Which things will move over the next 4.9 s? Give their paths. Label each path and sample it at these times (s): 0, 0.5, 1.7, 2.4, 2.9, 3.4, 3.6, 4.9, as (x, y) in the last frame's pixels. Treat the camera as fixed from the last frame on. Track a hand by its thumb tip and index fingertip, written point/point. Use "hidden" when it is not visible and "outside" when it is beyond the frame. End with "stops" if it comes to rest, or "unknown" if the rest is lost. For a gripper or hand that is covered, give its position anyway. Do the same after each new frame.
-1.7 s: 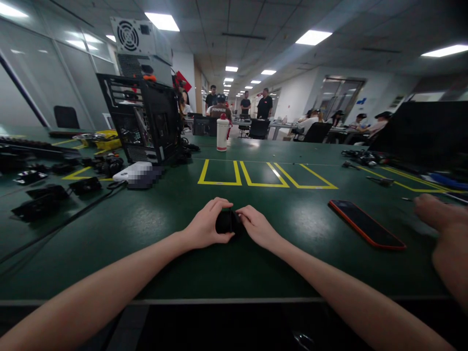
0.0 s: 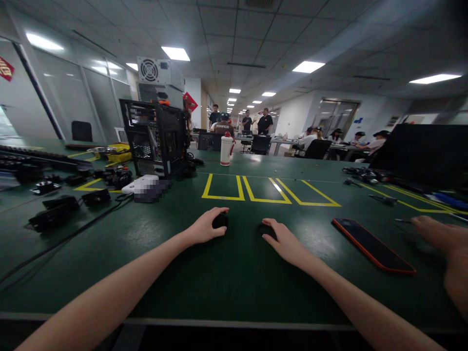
black rounded plastic housing: (220, 221) (184, 285) (96, 261) (85, 261) (76, 261) (211, 229) (233, 217) (231, 213)
black round plastic cover: (266, 231) (267, 301) (285, 274) (308, 274) (308, 273) hidden hidden hidden
left hand: (226, 228)/(231, 210) (180, 298)/(203, 259) (109, 262)/(113, 246) unknown
right hand: (266, 235)/(262, 221) (271, 314)/(260, 275) (273, 274)/(270, 257) (298, 271)/(297, 257) (299, 270)/(297, 258) (241, 251)/(238, 229) (233, 220)/(235, 210) (239, 219)/(237, 209)

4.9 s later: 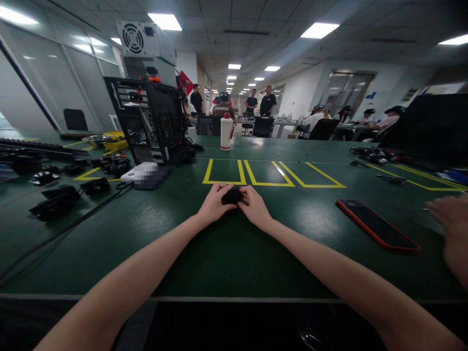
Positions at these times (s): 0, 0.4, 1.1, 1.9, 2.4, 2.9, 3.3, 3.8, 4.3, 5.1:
right hand: (241, 203)/(238, 193) (241, 205)/(235, 195) (239, 199)/(237, 194) (237, 199)/(237, 194) (237, 194)/(238, 190) (236, 199)/(238, 194) (237, 194)/(238, 191) (238, 199)/(239, 193) (239, 195)/(239, 195) (238, 200)/(237, 194)

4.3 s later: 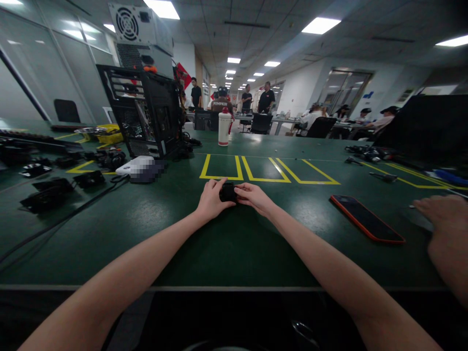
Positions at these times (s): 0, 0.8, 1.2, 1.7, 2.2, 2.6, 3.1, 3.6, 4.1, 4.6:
left hand: (234, 203)/(227, 178) (233, 203)/(235, 182) stops

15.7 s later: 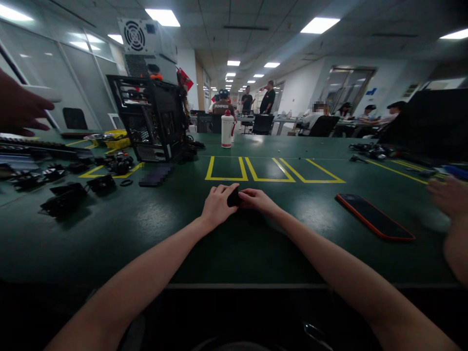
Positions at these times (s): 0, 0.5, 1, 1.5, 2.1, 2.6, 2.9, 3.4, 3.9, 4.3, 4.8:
right hand: (238, 195)/(236, 195) (238, 199)/(237, 191) (239, 201)/(236, 191) (239, 193)/(237, 191) (240, 195)/(238, 189) (240, 198)/(238, 186) (240, 193)/(238, 190) stops

